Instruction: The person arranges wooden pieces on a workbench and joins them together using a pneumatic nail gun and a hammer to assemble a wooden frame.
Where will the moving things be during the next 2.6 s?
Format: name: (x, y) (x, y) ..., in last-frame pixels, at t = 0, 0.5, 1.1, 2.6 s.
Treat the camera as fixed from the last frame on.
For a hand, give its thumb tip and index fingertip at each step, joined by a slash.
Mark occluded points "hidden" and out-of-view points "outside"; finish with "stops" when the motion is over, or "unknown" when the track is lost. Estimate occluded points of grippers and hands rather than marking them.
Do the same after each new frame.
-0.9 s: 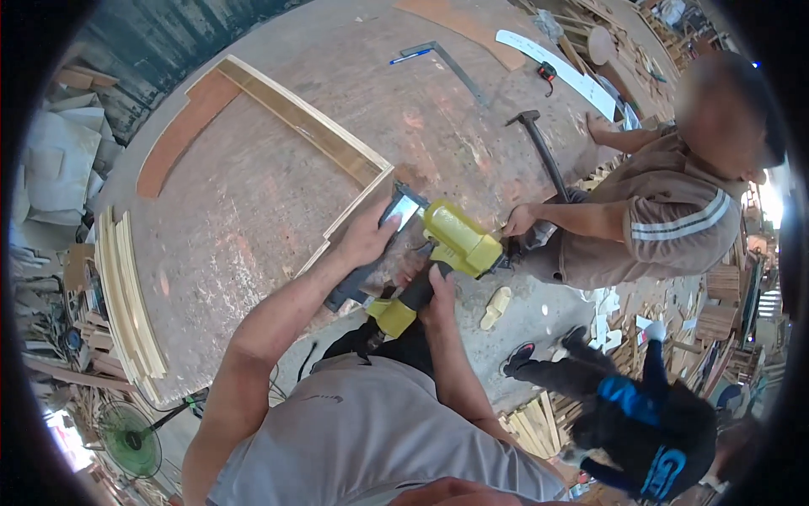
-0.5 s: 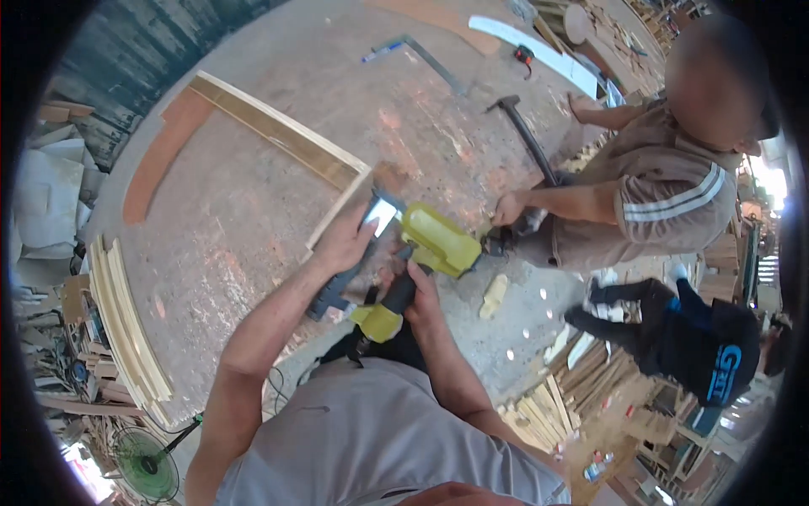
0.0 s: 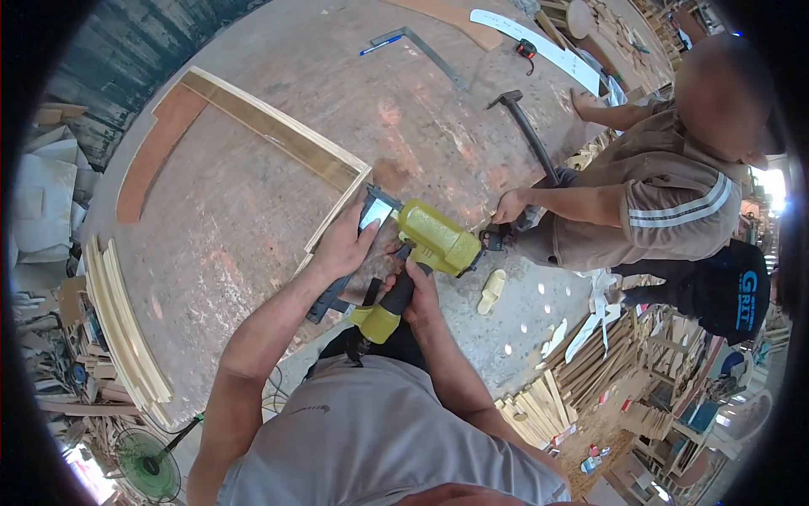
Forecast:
yellow-green pneumatic nail gun: (415, 244) (412, 250) (409, 245) (438, 176)
left hand: (375, 226)/(364, 191) (372, 228)/(367, 210) (369, 223)/(360, 205) (300, 284)/(289, 289)
right hand: (410, 260)/(399, 250) (412, 261)/(399, 256) (409, 254)/(394, 253) (432, 194)/(436, 191)

